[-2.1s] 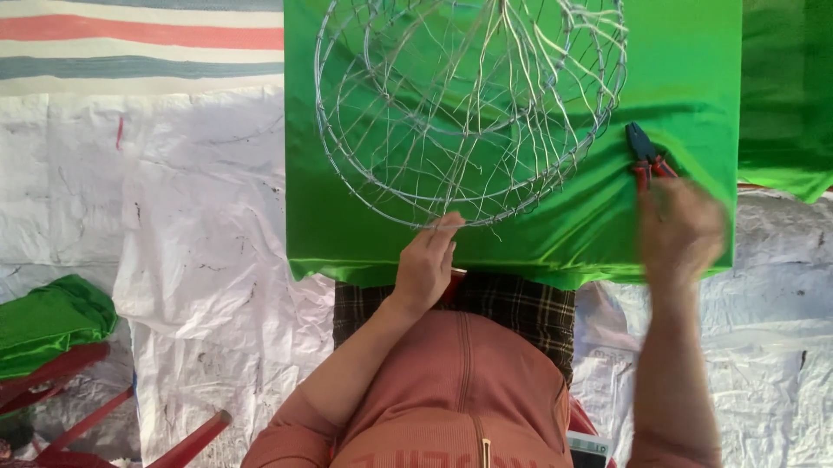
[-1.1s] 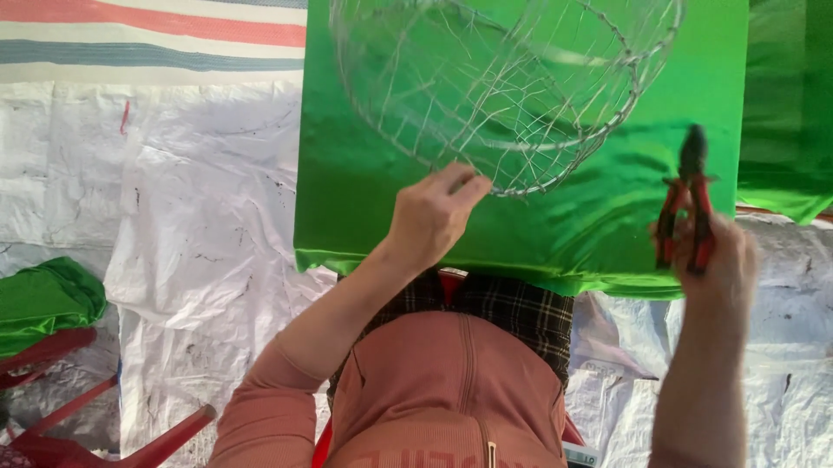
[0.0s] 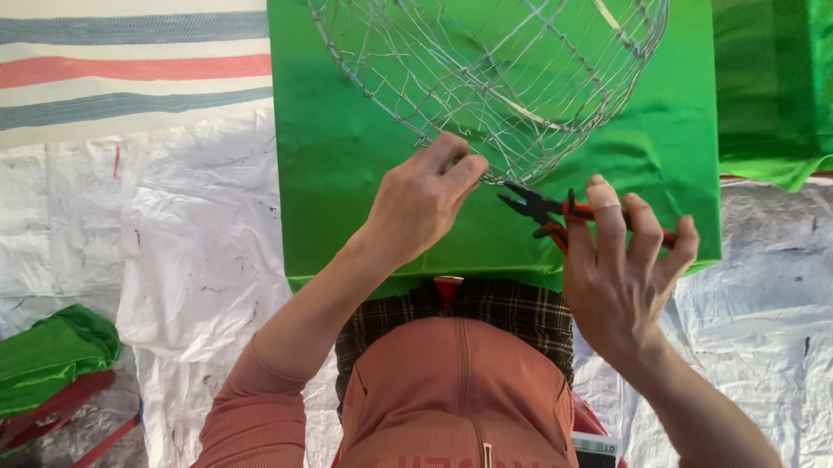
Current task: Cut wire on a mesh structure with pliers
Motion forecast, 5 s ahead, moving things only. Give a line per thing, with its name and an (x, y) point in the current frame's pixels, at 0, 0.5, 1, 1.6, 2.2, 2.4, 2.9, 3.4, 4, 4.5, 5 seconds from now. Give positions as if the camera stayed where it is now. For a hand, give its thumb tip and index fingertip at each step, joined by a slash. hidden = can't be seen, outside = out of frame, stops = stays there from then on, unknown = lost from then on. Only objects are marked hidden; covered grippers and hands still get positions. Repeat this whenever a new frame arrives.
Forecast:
wire mesh basket: (492, 55) (536, 57) (548, 57) (544, 54) (471, 79) (459, 88) (459, 97) (444, 96) (435, 92) (437, 94) (450, 94)
red and black pliers: (560, 214) (558, 215) (552, 217) (557, 219) (515, 237) (503, 242) (496, 246) (522, 252) (479, 271) (486, 273) (475, 270)
left hand: (473, 170)/(477, 170) (477, 176)/(501, 167) (478, 171)/(499, 165) (505, 180)/(496, 180) (448, 219)/(442, 202) (441, 226)/(443, 210) (432, 246)/(446, 216) (445, 233)/(449, 221) (447, 227)/(446, 218) (447, 227)/(446, 220) (455, 223)/(452, 221)
right hand: (575, 210)/(581, 224) (582, 210)/(582, 214) (565, 222)/(588, 246) (575, 225)/(592, 249) (544, 237)/(549, 256) (531, 242)/(535, 257) (530, 246)/(518, 229) (545, 259)/(539, 248) (476, 316)/(469, 292) (479, 315)/(473, 294) (476, 285)/(452, 277)

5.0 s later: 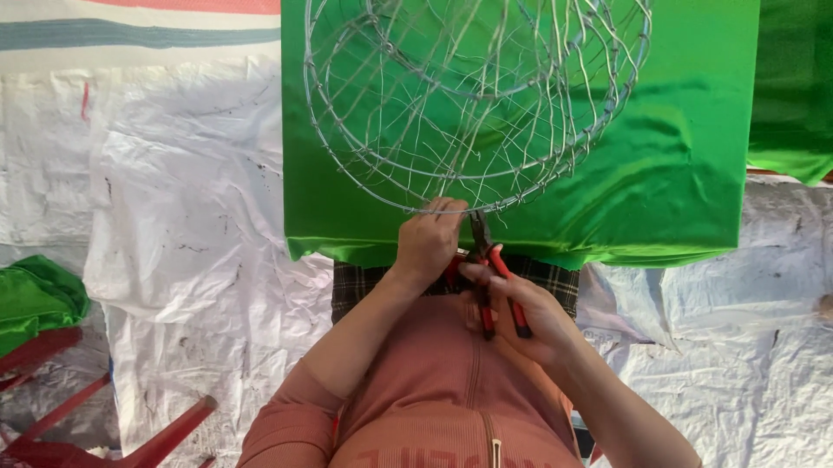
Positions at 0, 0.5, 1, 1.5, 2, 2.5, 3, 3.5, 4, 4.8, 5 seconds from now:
wire mesh basket: (476, 72) (494, 72) (504, 76) (502, 80) (491, 81) (497, 85) (504, 88) (496, 87) (489, 81) (487, 71) (484, 65)
red and black pliers: (488, 264) (485, 253) (483, 244) (468, 238) (458, 236) (468, 237) (475, 232) (482, 235) (486, 239) (570, 250) (627, 206)
left hand: (467, 212)/(464, 209) (466, 212)/(467, 213) (468, 217)/(475, 215) (462, 217)/(467, 213) (442, 212)/(455, 211) (440, 218)/(457, 213) (449, 216)/(459, 198) (454, 210)/(463, 191) (454, 208)/(461, 183) (474, 208)/(479, 186) (491, 213)/(483, 178)
right hand: (488, 280)/(463, 268) (506, 254)/(469, 256) (516, 243)/(477, 250) (499, 275)/(458, 254) (497, 273)/(452, 260) (502, 279)/(477, 263) (500, 285)/(475, 268) (491, 291)/(472, 273) (491, 293)/(474, 269) (554, 305)/(547, 289) (594, 256)/(613, 248)

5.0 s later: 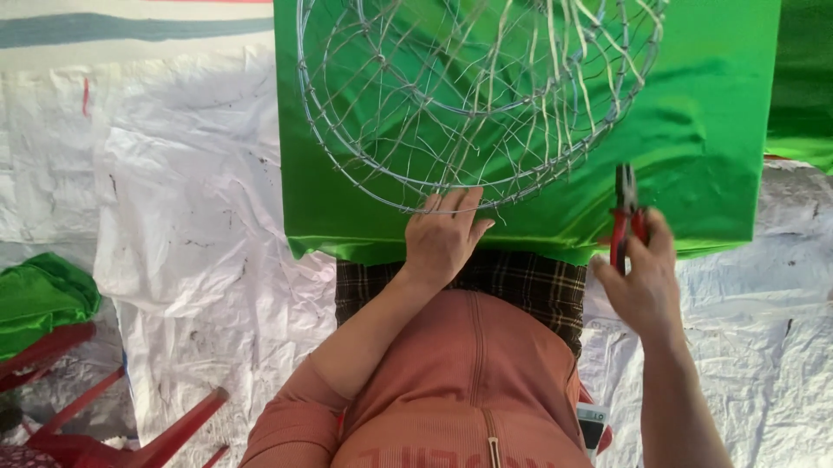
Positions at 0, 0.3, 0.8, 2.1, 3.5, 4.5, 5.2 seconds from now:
wire mesh basket: (478, 70) (481, 59) (474, 56) (444, 53) (450, 49) (453, 50) (459, 60)
red and black pliers: (627, 218) (620, 176) (631, 189) (631, 189) (631, 189) (631, 189) (608, 182)
left hand: (488, 223)/(478, 188) (495, 214)/(484, 195) (498, 213)/(490, 191) (505, 205)/(487, 195) (497, 206)/(487, 205) (498, 217)/(495, 196) (487, 224)/(491, 205)
right hand: (594, 266)/(614, 256) (596, 219)/(612, 209) (538, 230)/(541, 219) (513, 200)/(539, 178) (511, 212)/(522, 213) (604, 200)/(619, 205) (582, 206)/(605, 210)

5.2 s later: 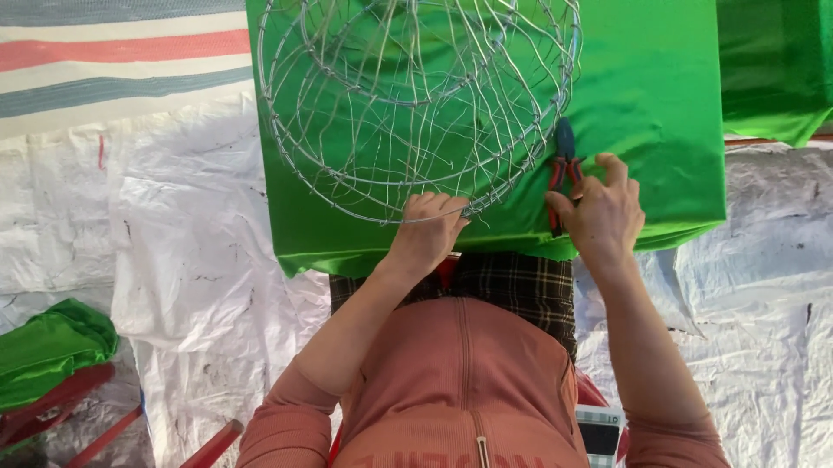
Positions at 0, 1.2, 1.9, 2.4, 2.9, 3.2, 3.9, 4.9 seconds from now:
wire mesh basket: (419, 78) (437, 91) (454, 91) (462, 88) (459, 80) (451, 72) (454, 78) (459, 80)
red and black pliers: (566, 172) (498, 291) (486, 273) (488, 275) (490, 278) (508, 282) (525, 251) (523, 247)
left hand: (464, 224)/(465, 205) (461, 233)/(461, 223) (470, 224)/(461, 223) (479, 220)/(466, 221) (476, 221)/(476, 213) (480, 227)/(477, 199) (482, 225)/(478, 213) (489, 223)/(478, 209)
right hand: (551, 199)/(574, 201) (515, 339)/(503, 333) (502, 299)/(486, 298) (499, 306)/(490, 306) (495, 316)/(485, 312) (512, 334)/(510, 324) (561, 273)/(549, 256) (574, 280)/(564, 262)

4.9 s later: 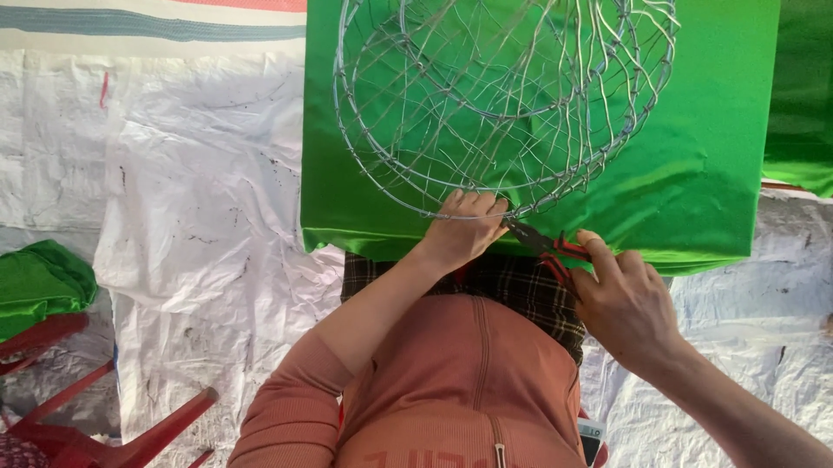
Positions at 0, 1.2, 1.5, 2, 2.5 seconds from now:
wire mesh basket: (504, 75) (499, 82) (372, 55) (392, 58) (371, 33)
red and black pliers: (554, 252) (546, 273) (586, 300) (568, 240) (601, 194)
left hand: (508, 224)/(500, 208) (491, 207)/(493, 218) (479, 155)/(478, 143) (466, 199)/(467, 193) (461, 182)/(473, 164)
right hand: (587, 291)/(580, 272) (578, 293)/(570, 301) (594, 343)/(594, 320) (573, 281)/(573, 270) (594, 233)/(614, 206)

